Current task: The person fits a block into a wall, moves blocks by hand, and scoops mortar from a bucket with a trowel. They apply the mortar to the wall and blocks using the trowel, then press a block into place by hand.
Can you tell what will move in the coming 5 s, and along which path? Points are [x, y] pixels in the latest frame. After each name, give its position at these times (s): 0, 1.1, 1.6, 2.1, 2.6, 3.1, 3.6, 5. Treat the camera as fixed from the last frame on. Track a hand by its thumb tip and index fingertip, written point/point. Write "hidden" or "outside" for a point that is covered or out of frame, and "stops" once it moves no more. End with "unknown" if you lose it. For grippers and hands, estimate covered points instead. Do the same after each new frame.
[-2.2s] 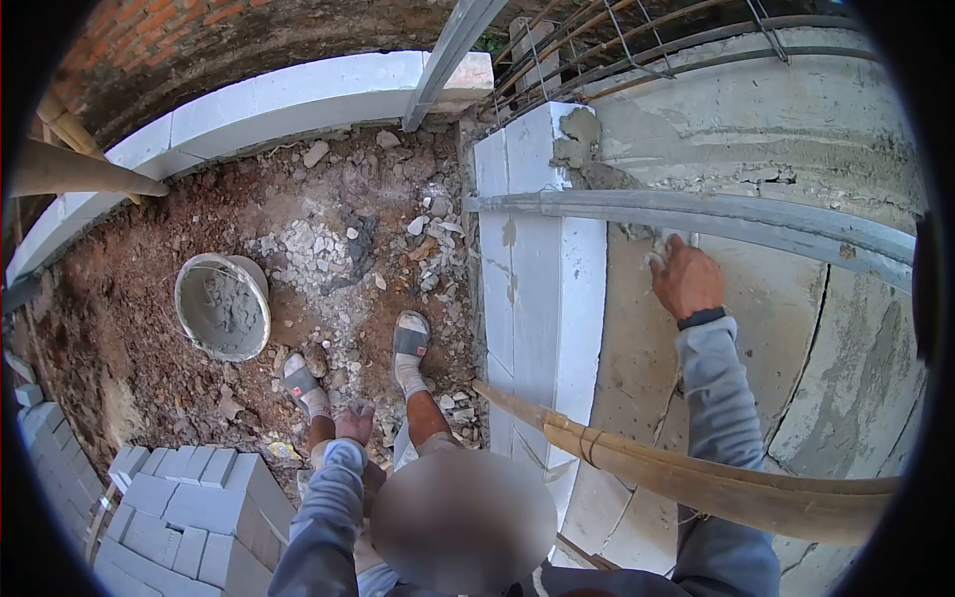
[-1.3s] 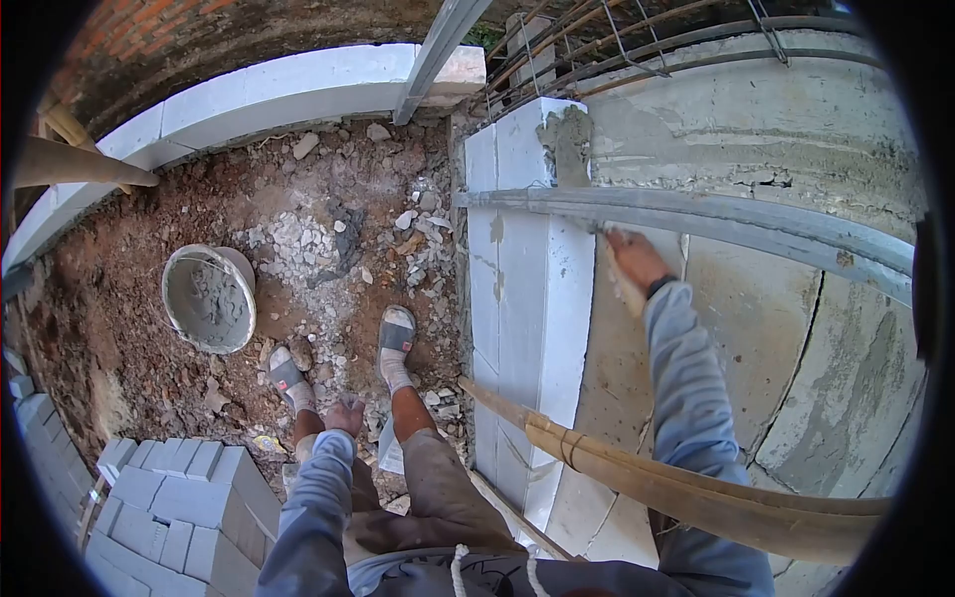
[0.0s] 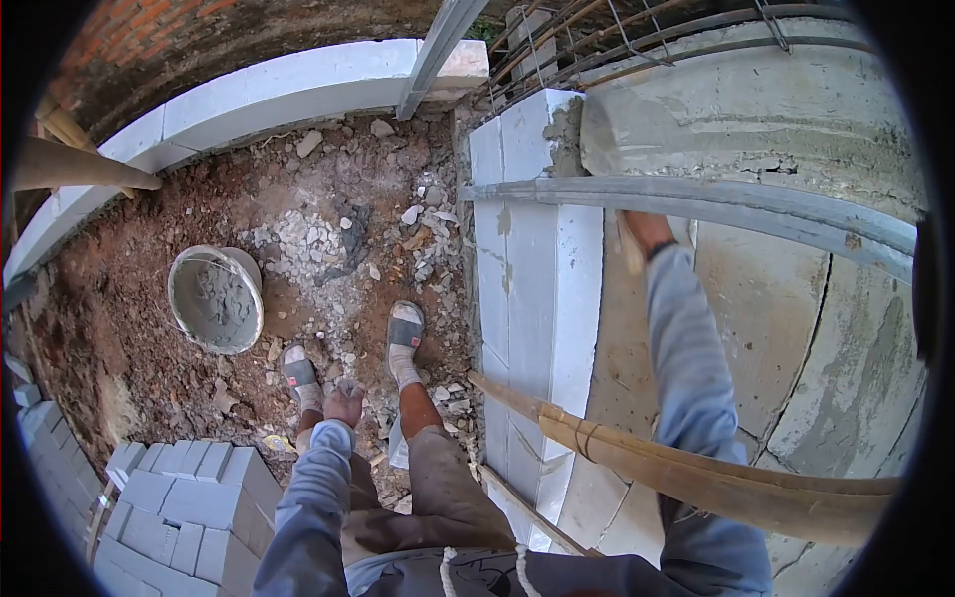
steel trowel with wooden handle: [615, 201] outside outside outside [453, 580] [453, 566] [444, 570] [450, 574]
left hand: [361, 386]/[353, 388] [226, 368]/[220, 354] [301, 411]/[298, 399] [416, 506]/[410, 492] [473, 565]/[470, 552] [472, 563]/[471, 554] [460, 568]/[457, 559] [457, 565]/[454, 555]
right hand: [613, 198]/[621, 198] outside outside outside [443, 586]/[441, 585] [444, 571]/[442, 569] [434, 579]/[434, 573] [439, 583]/[439, 578]

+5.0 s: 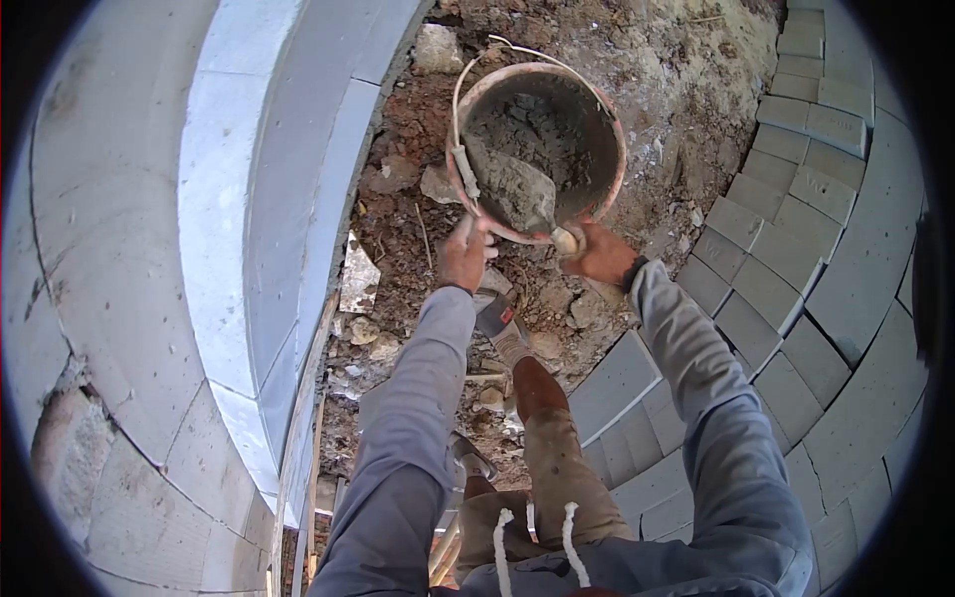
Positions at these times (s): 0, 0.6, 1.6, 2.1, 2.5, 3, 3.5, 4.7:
steel trowel with wooden handle: [530, 203] [578, 360] [305, 582] [281, 552] [289, 547] stops
left hand: [481, 220]/[472, 213] [384, 478]/[384, 462] [404, 589]/[406, 574] [351, 571]/[351, 558] [316, 548]/[314, 539] [305, 544]/[301, 537] stops
right hand: [567, 265]/[563, 238] [636, 444]/[641, 408] [320, 589]/[310, 580] [290, 555]/[283, 546] stops

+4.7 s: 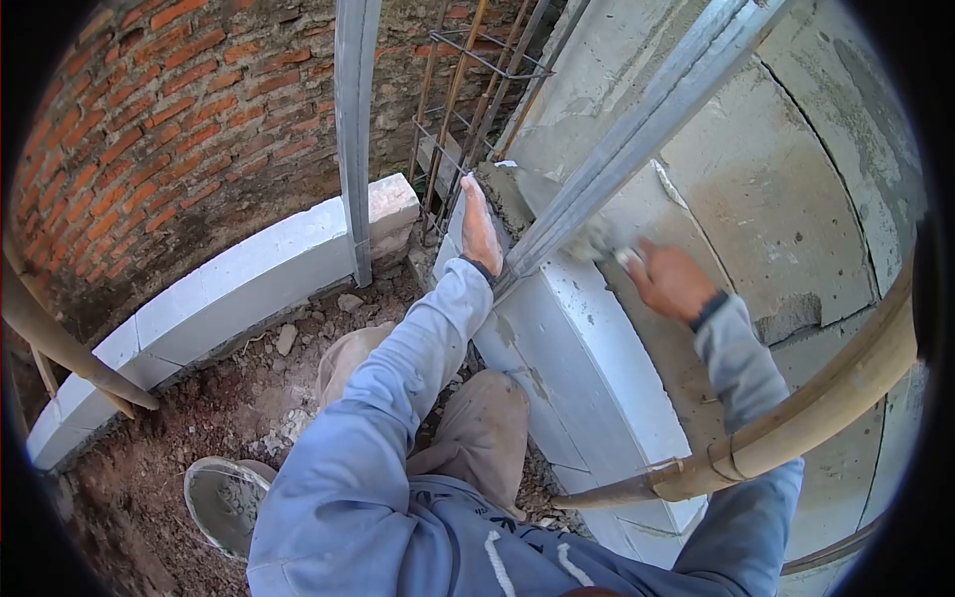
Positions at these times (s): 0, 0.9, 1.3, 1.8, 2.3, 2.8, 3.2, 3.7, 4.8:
steel trowel with wooden handle: [591, 239] [569, 226] [602, 269] [531, 197] [536, 201] [609, 289] [570, 251] [589, 270] [612, 296]
left hand: [464, 182]/[474, 176] [476, 166]/[482, 173] [460, 172]/[471, 172] [474, 163]/[473, 166] [478, 161]/[486, 166] [477, 186]/[490, 187] [488, 200]/[496, 209] [519, 199]/[505, 212] [471, 228]/[477, 253]
right hand: [632, 259]/[643, 254] [587, 231]/[601, 238] [637, 285]/[652, 290] [570, 222]/[555, 214] [572, 224]/[577, 223] [647, 313]/[653, 318] [611, 266]/[621, 256] [624, 293]/[636, 297] [651, 318]/[659, 322]

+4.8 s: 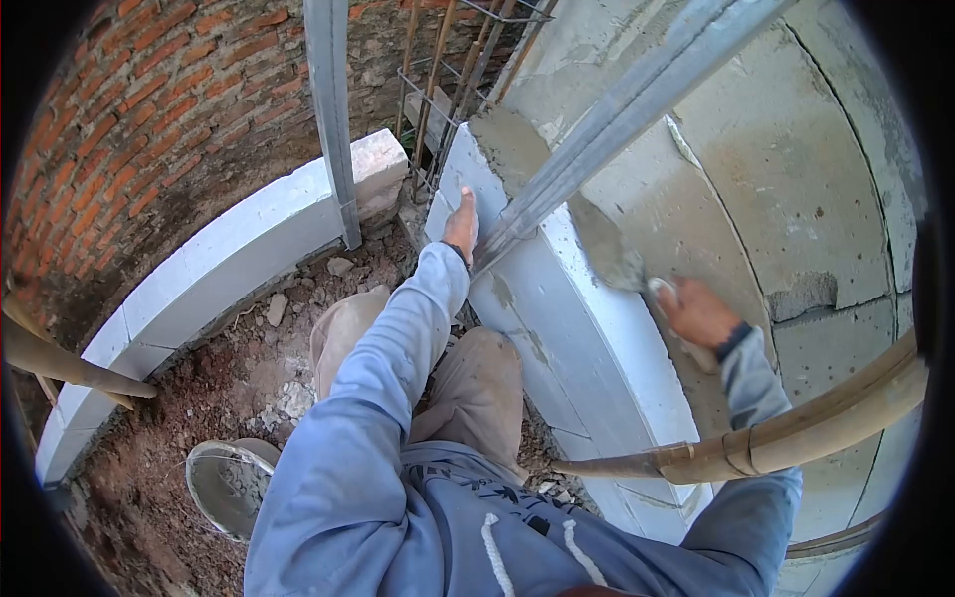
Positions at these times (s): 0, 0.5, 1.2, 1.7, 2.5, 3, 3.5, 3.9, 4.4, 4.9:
steel trowel with wooden handle: [618, 258] [528, 157] [569, 179] [652, 321] outside [444, 213] [481, 195] [458, 180] [417, 244] [435, 266]
left hand: [463, 184]/[470, 210] [492, 170]/[490, 195] [469, 184]/[485, 204] [405, 224]/[426, 240] [398, 250]/[415, 263] [367, 258]/[392, 268] [363, 264]/[388, 271] [359, 265]/[381, 274] [353, 263]/[378, 270] [369, 257]/[387, 265]
right hand: [659, 285]/[667, 288] [598, 190]/[613, 193] [610, 188]/[620, 204] [695, 363]/[694, 362] outside/[733, 578] [403, 275]/[423, 268] [424, 230]/[448, 231] [414, 211]/[443, 216] [414, 296]/[432, 286] [441, 333]/[458, 329]

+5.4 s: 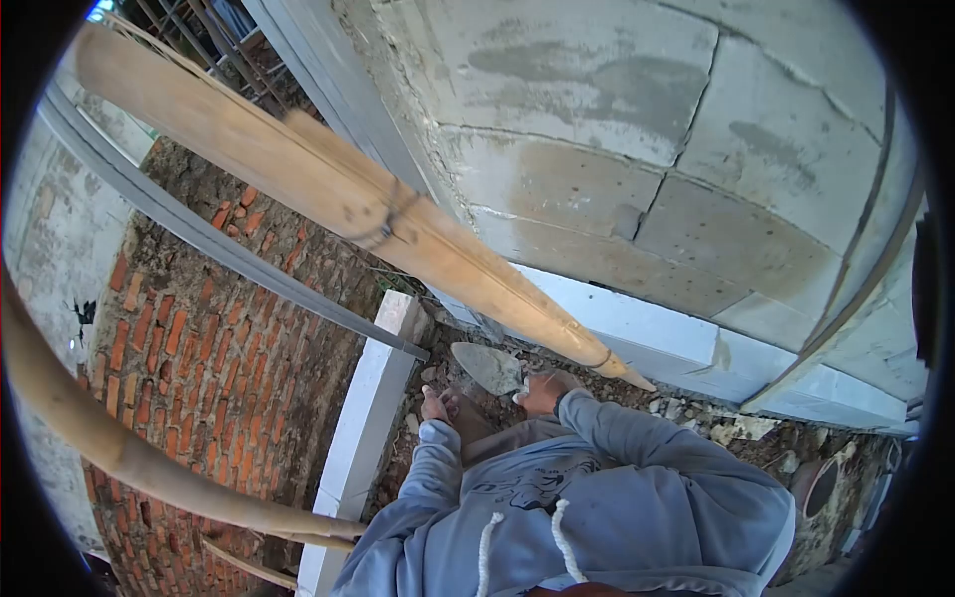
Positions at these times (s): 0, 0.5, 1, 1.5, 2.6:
steel trowel with wooden handle: [494, 372] [528, 408] [657, 486] [671, 559] outside
left hand: [423, 385]/[441, 388] [407, 414]/[416, 433] [424, 418]/[418, 431] [469, 407]/[459, 419] [720, 428]/[727, 414]
right hand: [517, 397]/[531, 386] [562, 439]/[575, 425] [652, 532]/[669, 527] [660, 584]/[662, 588] outside

